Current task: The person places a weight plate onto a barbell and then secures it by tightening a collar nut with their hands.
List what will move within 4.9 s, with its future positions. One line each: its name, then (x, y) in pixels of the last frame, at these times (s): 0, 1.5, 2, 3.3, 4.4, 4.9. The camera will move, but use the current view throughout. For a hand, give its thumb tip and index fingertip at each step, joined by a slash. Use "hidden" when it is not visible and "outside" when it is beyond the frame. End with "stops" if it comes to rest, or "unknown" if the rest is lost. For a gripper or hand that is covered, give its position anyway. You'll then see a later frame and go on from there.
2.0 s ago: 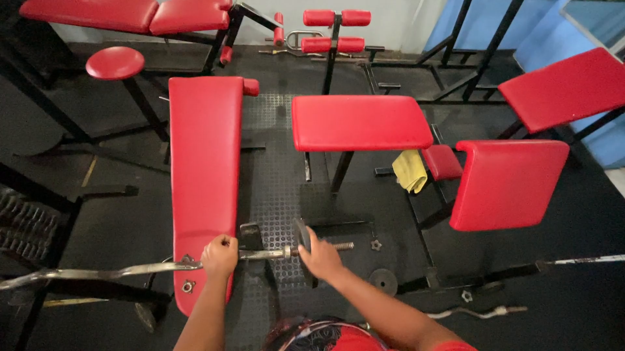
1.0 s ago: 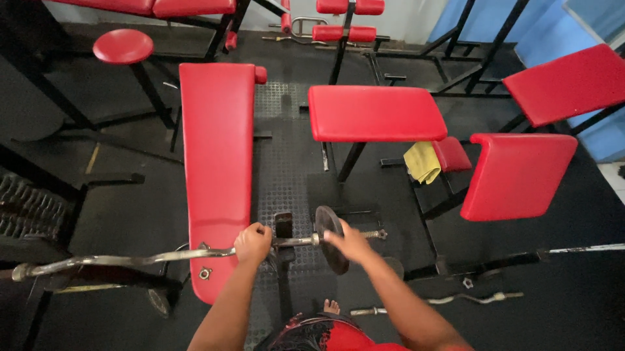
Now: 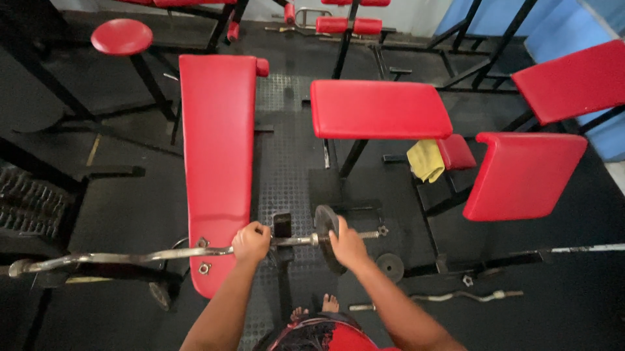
right hand: (330, 233)/(338, 220) (325, 238)/(339, 227) (321, 219)/(332, 221) (325, 247)/(335, 236) (327, 249)/(342, 237) (327, 244)/(341, 233)

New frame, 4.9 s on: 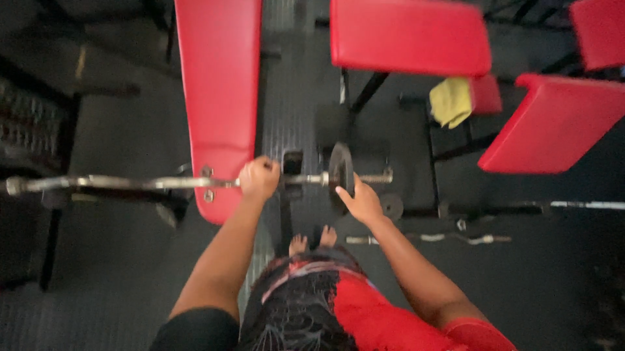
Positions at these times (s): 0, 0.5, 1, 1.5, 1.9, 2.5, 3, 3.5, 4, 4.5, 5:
black round weight plate: (341, 176) (343, 180) (339, 181) (334, 183) (330, 185) (320, 188) (285, 160) stops
left hand: (273, 164)/(269, 169) (273, 169)/(269, 177) (273, 170)/(269, 178) (274, 173)/(270, 181) (275, 172)/(269, 180) (273, 169)/(269, 175) (240, 166)/(240, 173) (241, 166)/(216, 145) (207, 339)/(203, 347) (168, 331)/(170, 330) (142, 253)/(130, 232)
right hand: (335, 188)/(350, 178) (341, 194)/(358, 180) (334, 198)/(343, 187) (332, 195)/(343, 173) (325, 167)/(338, 163) (324, 161)/(331, 179) (375, 242)/(382, 247) (381, 293)/(380, 300) (355, 254)/(361, 258) (263, 254)/(267, 250) (272, 272)/(281, 269)

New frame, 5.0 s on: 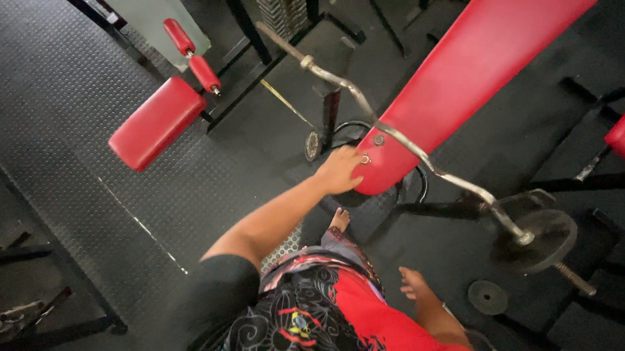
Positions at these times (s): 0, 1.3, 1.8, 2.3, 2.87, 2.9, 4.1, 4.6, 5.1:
silver star collar nut: (365, 159) (365, 159) (363, 151) (365, 166) (370, 285) (368, 294) outside (555, 326) (599, 282)
left hand: (361, 180)/(366, 159) (385, 128)/(382, 129) (382, 140)/(380, 137) (381, 142)/(378, 141) (402, 141)/(394, 135) (401, 141)/(395, 134) (490, 179)/(483, 169) (498, 175)/(499, 172) (505, 174)/(501, 177)
right hand: (401, 269)/(403, 272) (351, 176)/(362, 175) (358, 156)/(368, 151) (361, 167)/(363, 169) (368, 286)/(370, 285) (366, 294)/(368, 293) outside (552, 319)/(562, 319) (599, 275)/(603, 268)

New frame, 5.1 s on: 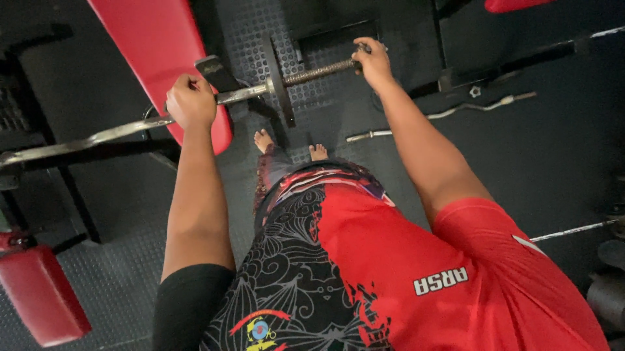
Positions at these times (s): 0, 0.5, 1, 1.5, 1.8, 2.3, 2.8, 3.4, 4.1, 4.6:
silver star collar nut: (360, 59) (340, 44) (333, 40) (338, 39) (336, 41) (335, 41) (334, 43) (328, 43) stops
right hand: (355, 54)/(353, 43) (337, 65)/(349, 42) (338, 62)/(349, 36) (337, 59)/(347, 39) (337, 58)/(347, 51) (339, 62)/(351, 34) (340, 62)/(356, 39) (337, 63)/(350, 60) (339, 64)/(351, 39) (338, 63)/(362, 74)

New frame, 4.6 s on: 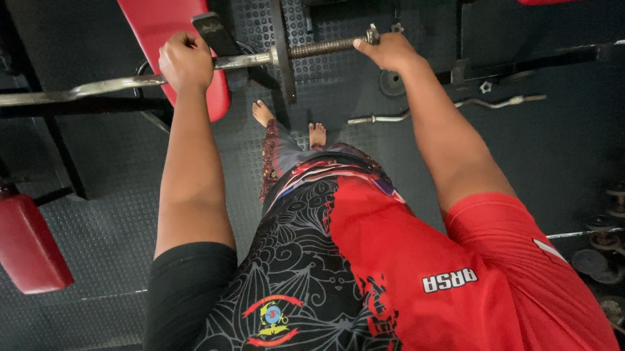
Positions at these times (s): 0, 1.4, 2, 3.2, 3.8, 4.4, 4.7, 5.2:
silver star collar nut: (372, 36) (371, 36) (370, 29) (366, 25) (364, 27) (361, 31) stops
left hand: (194, 43)/(200, 49) (191, 36)/(193, 47) (191, 31)/(194, 39) (193, 34)/(195, 39) (191, 33)/(194, 40) stops
right hand: (356, 45)/(379, 60) (358, 42)/(376, 36) (357, 39)/(370, 42) (358, 34)/(365, 41) (360, 38)/(373, 45) (349, 47)/(360, 56) (352, 52)/(369, 45) (366, 19)/(355, 25)

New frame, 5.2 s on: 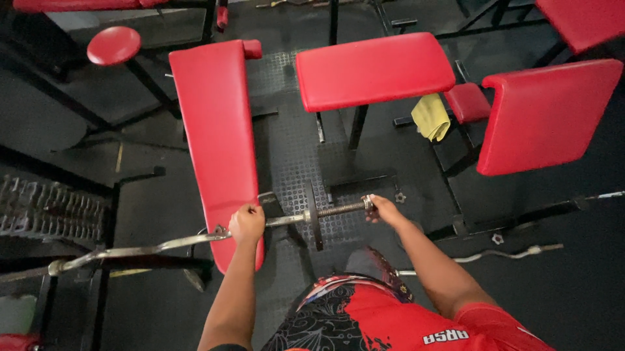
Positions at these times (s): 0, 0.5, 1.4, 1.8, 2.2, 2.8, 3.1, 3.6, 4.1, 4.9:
right hand: (370, 195)/(364, 199) (371, 194)/(373, 215) (373, 196)/(366, 213) (371, 198)/(367, 207) (372, 195)/(366, 209) (372, 196)/(370, 215) (372, 198)/(371, 208) (372, 196)/(369, 214) (372, 198)/(369, 211) (372, 199)/(370, 217)

